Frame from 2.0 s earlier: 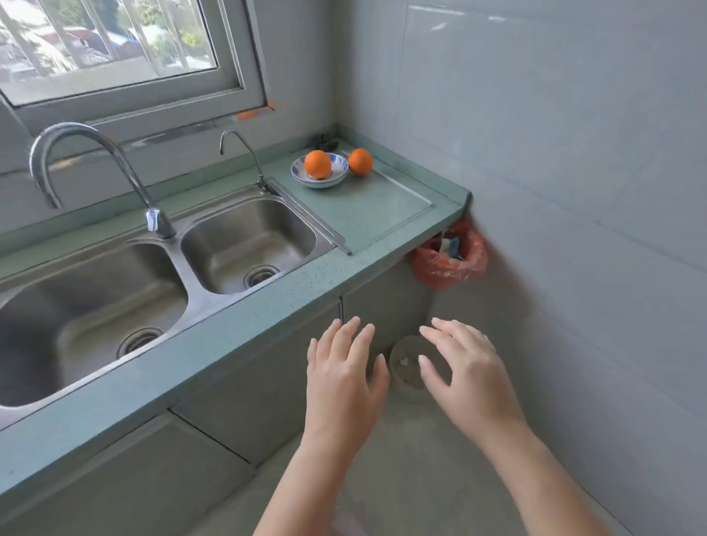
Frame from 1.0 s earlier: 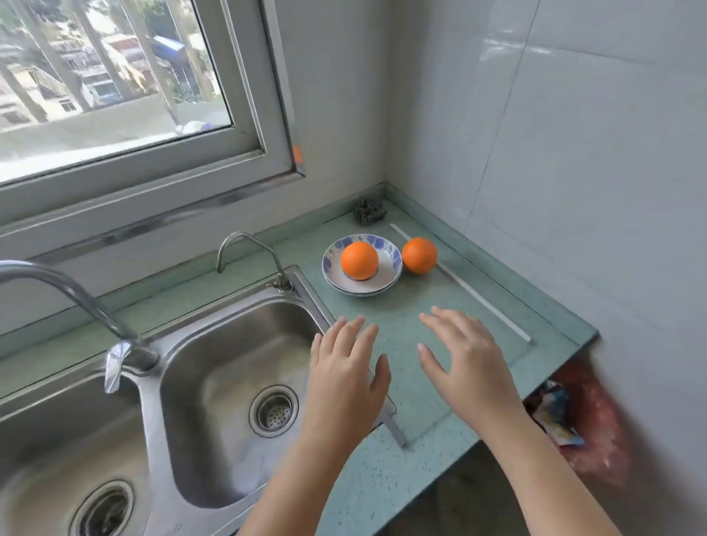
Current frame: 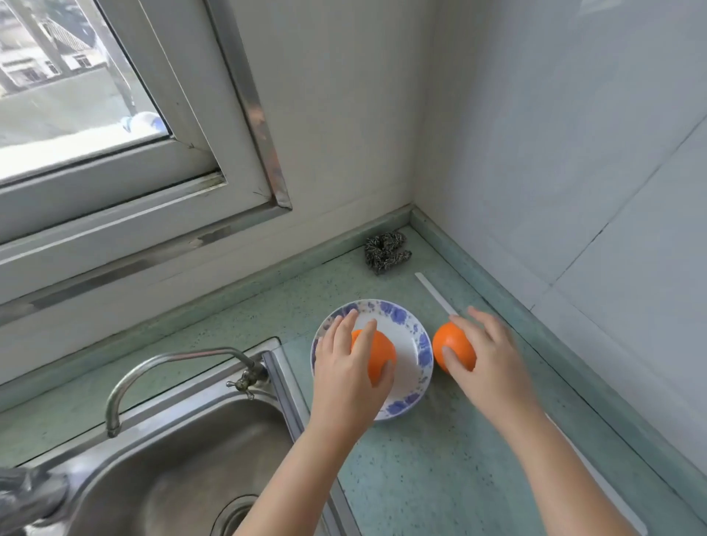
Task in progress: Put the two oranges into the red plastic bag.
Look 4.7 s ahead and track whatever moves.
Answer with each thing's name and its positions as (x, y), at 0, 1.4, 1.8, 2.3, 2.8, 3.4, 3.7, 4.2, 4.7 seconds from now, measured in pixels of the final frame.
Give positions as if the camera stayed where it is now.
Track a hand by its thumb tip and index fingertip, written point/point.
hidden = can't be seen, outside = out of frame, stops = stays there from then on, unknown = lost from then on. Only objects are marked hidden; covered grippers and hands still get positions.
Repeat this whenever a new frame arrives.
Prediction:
orange: (371, 354) (356, 387) (315, 505) outside hidden hidden hidden hidden hidden
orange: (455, 347) (461, 366) (437, 437) outside hidden hidden hidden hidden hidden
left hand: (385, 361)/(370, 325) (387, 393)/(361, 356) (350, 532)/(311, 471) outside unknown
right hand: (445, 351)/(453, 316) (435, 381)/(452, 334) (405, 467)/(419, 404) outside unknown

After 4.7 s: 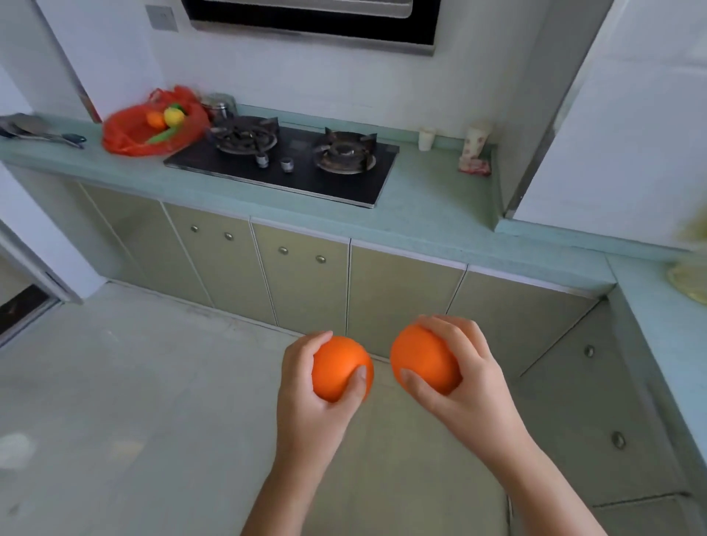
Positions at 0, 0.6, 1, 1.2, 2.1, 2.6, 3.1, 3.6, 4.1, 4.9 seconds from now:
orange: (341, 369) (145, 271) (84, 240) (74, 193) (29, 145) (6, 126) (62, 104) (120, 103) (144, 117) (147, 123)
orange: (425, 358) (200, 241) (147, 207) (143, 169) (89, 124) (55, 103) (108, 99) (151, 107) (159, 117) (163, 124)
left hand: (365, 371)/(335, 330) (149, 261)/(129, 239) (88, 224)/(65, 213) (81, 180)/(56, 165) (33, 135)/(10, 119) (3, 114)/outside (58, 93)/(59, 89) (119, 95)/(122, 90) (144, 108)/(145, 105) (148, 116)/(149, 109)
right hand: (401, 377)/(409, 323) (173, 252)/(178, 214) (124, 216)/(126, 188) (123, 177)/(124, 149) (72, 126)/(75, 106) (37, 105)/(41, 87) (93, 98)/(101, 84) (137, 103)/(149, 93) (145, 112)/(156, 104) (149, 119)/(163, 111)

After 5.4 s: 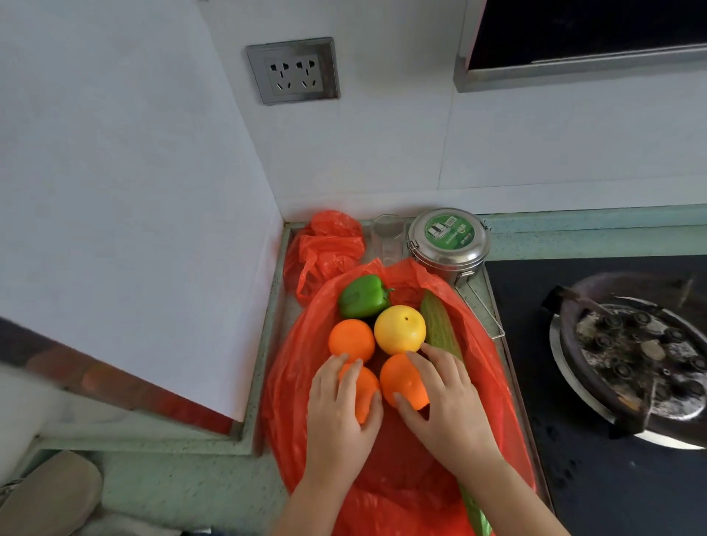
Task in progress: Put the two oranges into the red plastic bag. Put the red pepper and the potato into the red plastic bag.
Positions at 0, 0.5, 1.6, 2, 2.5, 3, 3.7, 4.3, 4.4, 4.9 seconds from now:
left hand: (378, 390)/(362, 359) (414, 428)/(407, 388) outside outside unknown
right hand: (394, 393)/(407, 354) (437, 422)/(443, 384) outside unknown

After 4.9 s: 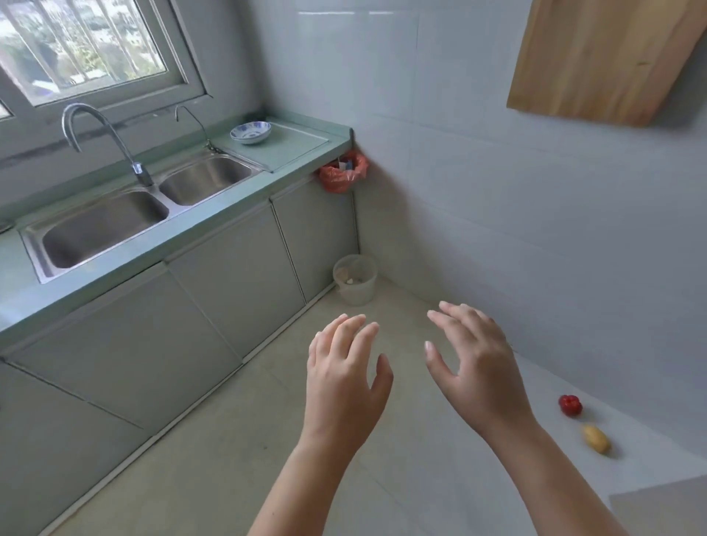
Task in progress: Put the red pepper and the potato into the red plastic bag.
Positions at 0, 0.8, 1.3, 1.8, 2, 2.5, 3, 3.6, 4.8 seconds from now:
yellow potato: (597, 439) (597, 439) (597, 439) (597, 439) (597, 439) (597, 439) (597, 439) (596, 437) (581, 439)
left hand: (379, 354)/(373, 328) (451, 217)/(452, 208) (511, 211)/(518, 203) (621, 225)/(628, 222) (651, 243)/(654, 243) (649, 324)/(660, 321) (631, 376)/(638, 374) (588, 399)/(592, 397) (570, 411)/(580, 403)
right hand: (431, 338)/(432, 313) (489, 219)/(497, 216) (547, 213)/(559, 217) (694, 248)/outside outside outside (642, 406)/(649, 410) (600, 425)/(610, 429) (583, 430)/(595, 429)

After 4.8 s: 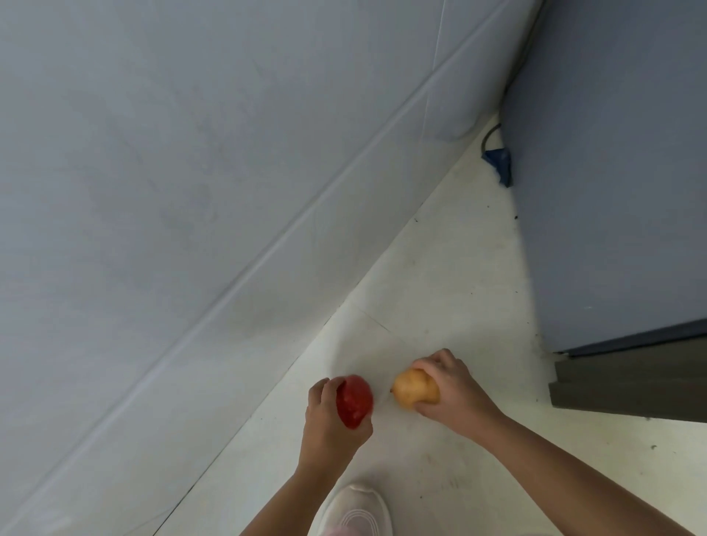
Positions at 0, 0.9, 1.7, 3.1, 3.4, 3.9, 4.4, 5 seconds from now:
red bell pepper: (353, 400) (370, 324) hidden hidden hidden hidden hidden hidden
yellow potato: (416, 388) (475, 287) hidden hidden hidden hidden hidden hidden
left hand: (370, 417)/(348, 379) (399, 371)/(359, 286) unknown
right hand: (414, 401)/(408, 368) (461, 309)/(488, 256) unknown

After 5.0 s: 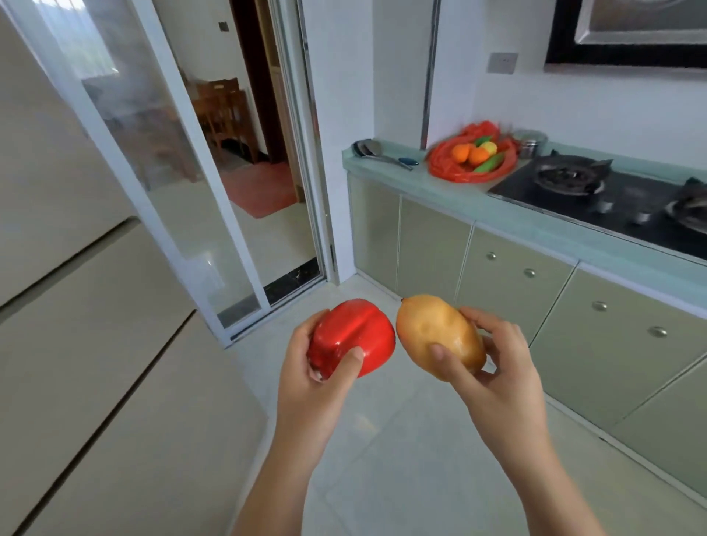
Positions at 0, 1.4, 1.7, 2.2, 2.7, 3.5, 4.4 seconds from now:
red bell pepper: (351, 339) (381, 155) (415, 122) (427, 117) (430, 110) (452, 135) (459, 149)
yellow potato: (440, 337) (414, 137) (445, 116) (457, 114) (452, 108) (472, 146) (473, 160)
left hand: (365, 357)/(340, 313) (386, 158)/(376, 147) (420, 125)/(413, 115) (430, 117)/(426, 114) (429, 108)/(431, 110) (454, 137)/(454, 132) (459, 153)/(461, 146)
right hand: (430, 351)/(457, 320) (410, 144)/(420, 129) (442, 121)/(452, 107) (454, 121)/(463, 106) (450, 113)/(459, 100) (467, 146)/(479, 142) (466, 163)/(477, 158)

